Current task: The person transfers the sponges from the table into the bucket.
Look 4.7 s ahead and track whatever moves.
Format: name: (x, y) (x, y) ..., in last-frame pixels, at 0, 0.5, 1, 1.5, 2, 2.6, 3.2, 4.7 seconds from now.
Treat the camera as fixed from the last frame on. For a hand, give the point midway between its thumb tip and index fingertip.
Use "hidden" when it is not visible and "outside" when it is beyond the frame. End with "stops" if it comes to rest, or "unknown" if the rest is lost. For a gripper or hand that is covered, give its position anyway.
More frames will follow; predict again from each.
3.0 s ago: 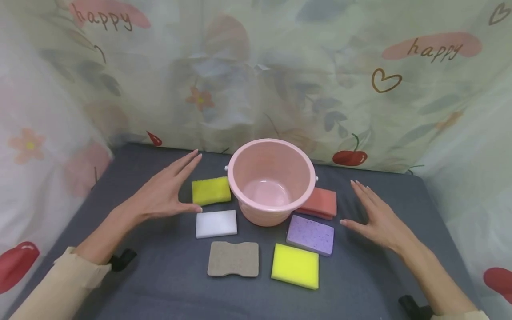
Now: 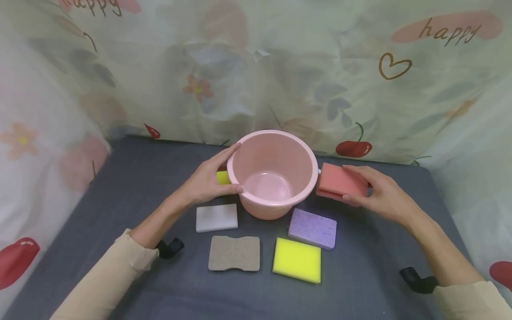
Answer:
coral red sponge: (342, 183) (350, 171) (351, 162) (347, 154) (328, 149) (299, 147) (281, 151) (266, 168)
right hand: (339, 181) (348, 171) (349, 162) (344, 154) (324, 150) (299, 150) (283, 151) (269, 161)

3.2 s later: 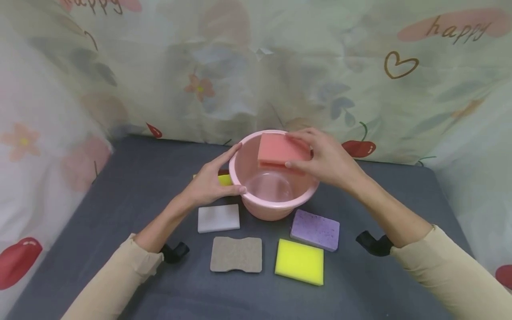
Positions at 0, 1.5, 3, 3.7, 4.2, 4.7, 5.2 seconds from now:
coral red sponge: (284, 151) (268, 168) (270, 186) stops
right hand: (286, 151) (272, 161) (295, 160) (319, 176) (328, 189) (329, 203) (328, 217)

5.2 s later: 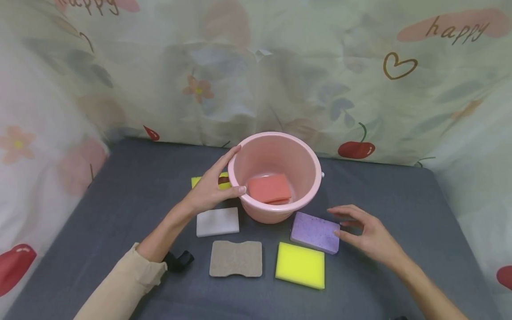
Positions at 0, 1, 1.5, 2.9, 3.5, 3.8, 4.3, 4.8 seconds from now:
purple sponge: (315, 233) (316, 232) (315, 232) (331, 227) (339, 226) (342, 216) (331, 197) (315, 177)
right hand: (328, 219) (320, 230) (315, 230) (330, 225) (338, 227) (341, 218) (332, 200) (316, 180)

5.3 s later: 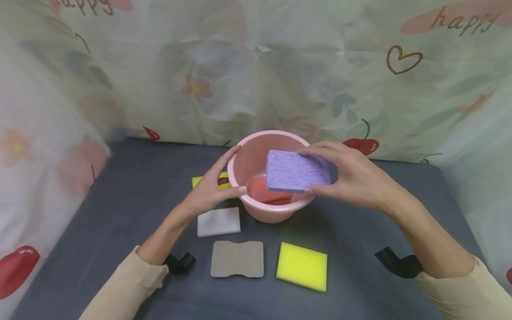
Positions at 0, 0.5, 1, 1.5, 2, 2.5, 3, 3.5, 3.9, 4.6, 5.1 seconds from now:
purple sponge: (298, 172) (278, 170) (273, 174) (272, 179) (268, 193) stops
right hand: (301, 173) (282, 173) (277, 177) (272, 182) (274, 185) (279, 182) (295, 189) (304, 210) (309, 223) (307, 250) (302, 258)

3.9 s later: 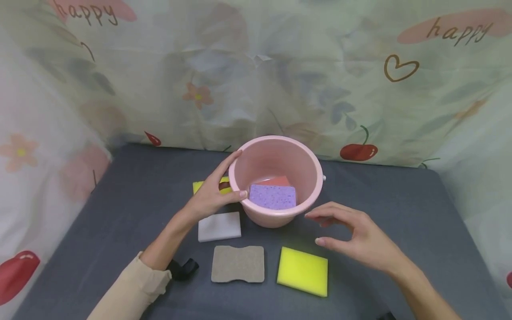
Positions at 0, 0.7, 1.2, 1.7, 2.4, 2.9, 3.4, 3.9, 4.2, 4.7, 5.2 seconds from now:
bright yellow sponge: (303, 271) (303, 271) (303, 271) (301, 272) (301, 269) (301, 264) (299, 252) (304, 224) (297, 216) (297, 193) (293, 176)
right hand: (310, 227) (308, 254) (302, 262) (294, 271) (294, 268) (296, 262) (297, 251) (302, 222) (297, 217) (296, 194) (293, 178)

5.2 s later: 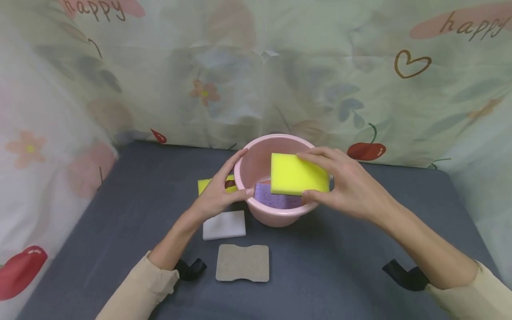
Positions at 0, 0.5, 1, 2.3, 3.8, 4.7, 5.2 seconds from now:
bright yellow sponge: (300, 174) (293, 164) (283, 162) (278, 176) stops
left hand: (251, 169) (251, 169) (251, 169) (251, 170) (229, 174) (217, 185) (221, 190)
right hand: (299, 176) (292, 165) (284, 164) (279, 167) (305, 164) (316, 169) (316, 170)

